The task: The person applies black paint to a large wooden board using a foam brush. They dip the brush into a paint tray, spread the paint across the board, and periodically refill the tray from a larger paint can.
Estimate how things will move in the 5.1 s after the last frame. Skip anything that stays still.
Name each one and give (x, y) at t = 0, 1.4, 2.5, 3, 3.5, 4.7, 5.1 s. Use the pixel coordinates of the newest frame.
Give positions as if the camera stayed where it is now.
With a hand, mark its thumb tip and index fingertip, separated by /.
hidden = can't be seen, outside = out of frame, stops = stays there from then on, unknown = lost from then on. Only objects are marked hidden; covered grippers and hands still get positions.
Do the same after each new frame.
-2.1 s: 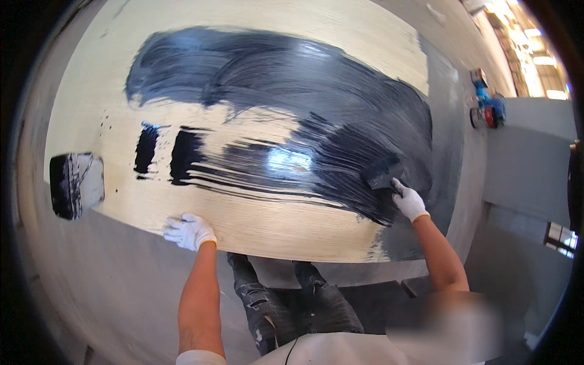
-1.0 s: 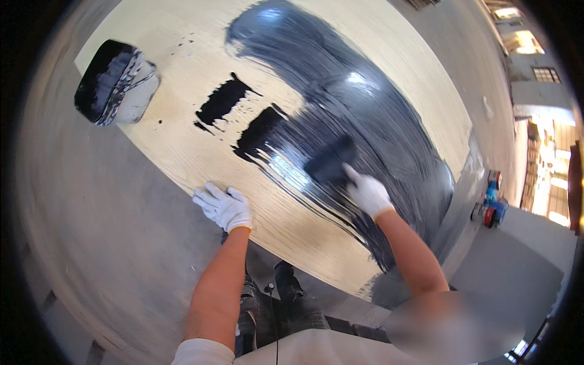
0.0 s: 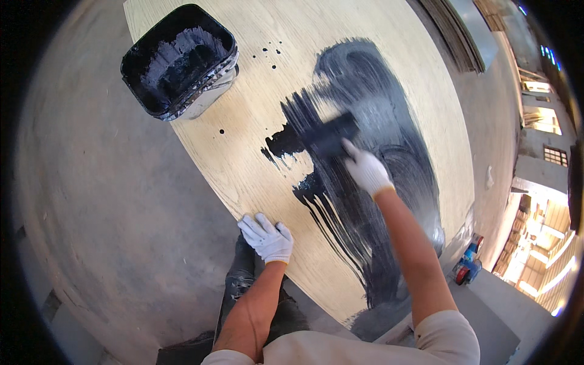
wide black spreader brush: (330, 136) (298, 72) (336, 227) (356, 264) (347, 233) (358, 305) (332, 312)
left hand: (279, 224)/(260, 214) (202, 182)/(201, 185) (204, 187)/(198, 185) (176, 162)/(175, 154) (236, 187)/(218, 173) (248, 196)/(229, 182) (243, 193)/(224, 180)
right hand: (351, 163)/(349, 142) (317, 102)/(313, 88) (344, 255)/(341, 234) (356, 284)/(358, 269) (346, 254)/(344, 241) (342, 318)/(351, 312) (321, 329)/(329, 322)

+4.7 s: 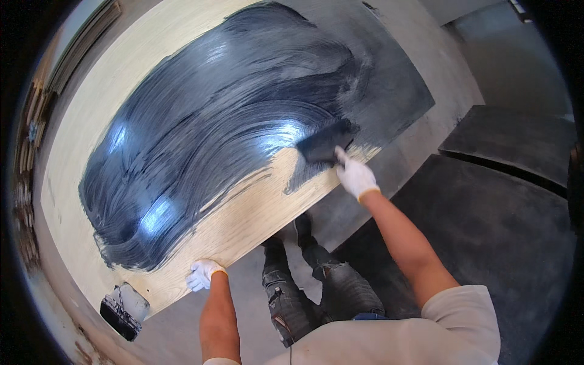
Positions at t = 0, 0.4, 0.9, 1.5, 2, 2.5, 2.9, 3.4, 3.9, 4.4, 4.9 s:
wide black spreader brush: (327, 143) (341, 176) (359, 158) (348, 178) (316, 200) (344, 181) (346, 142) (329, 128) (192, 165) (260, 136) (95, 231)
left hand: (190, 269)/(186, 278) (190, 270)/(184, 282) (181, 271)/(176, 278) (186, 264)/(182, 278) (187, 264)/(183, 278) (189, 266)/(185, 279) (187, 274)/(181, 287) (246, 309)/(244, 309) (300, 257)/(291, 252) (302, 324)/(306, 323) (159, 334)/(151, 321)
right hand: (342, 173)/(340, 153) (361, 198)/(359, 180) (374, 184)/(372, 167) (355, 207)/(352, 192) (345, 219)/(341, 202) (363, 202)/(357, 184) (369, 149)/(352, 141) (359, 134)/(342, 126) (220, 155)/(204, 156) (287, 130)/(264, 124) (102, 228)/(99, 223)

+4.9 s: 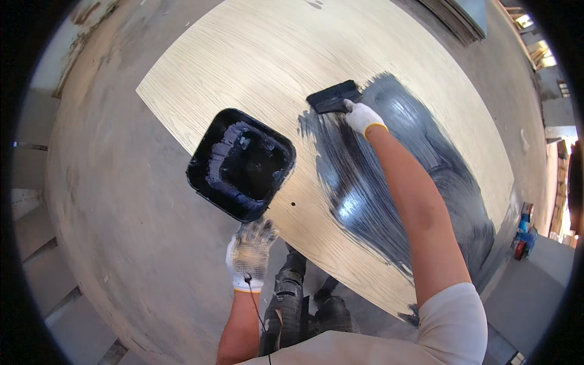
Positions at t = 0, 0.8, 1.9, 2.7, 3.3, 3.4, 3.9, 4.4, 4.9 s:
wide black spreader brush: (333, 98) (324, 144) (338, 217) (339, 238) (421, 297) (424, 300) (449, 253) (451, 293) (458, 253)
square tub of black paint: (241, 165) (235, 172) (230, 163) (215, 134) (220, 134) stops
left hand: (229, 239)/(248, 224) (210, 209)/(214, 190) (202, 190)/(214, 175) (186, 163)/(198, 149) (270, 243)/(279, 249) (287, 266)/(293, 272) (346, 298)/(341, 297) (357, 293)/(349, 283) (368, 285)/(355, 286)
right hand: (347, 120)/(342, 106) (343, 167)/(335, 156) (345, 243)/(345, 224) (336, 267)/(351, 249) (415, 308)/(408, 311) (421, 310)/(414, 313) (450, 267)/(448, 265) (448, 300)/(445, 301) (456, 268)/(452, 269)

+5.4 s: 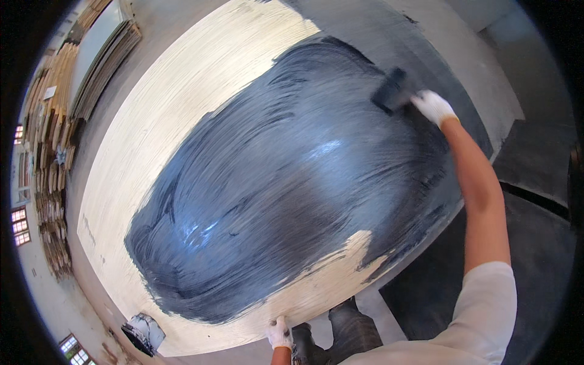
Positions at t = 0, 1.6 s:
wide black spreader brush: (391, 91) (187, 284)
left hand: (281, 319)/(278, 321) (298, 312)/(290, 314)
right hand: (409, 98)/(415, 99) (194, 280)/(202, 272)

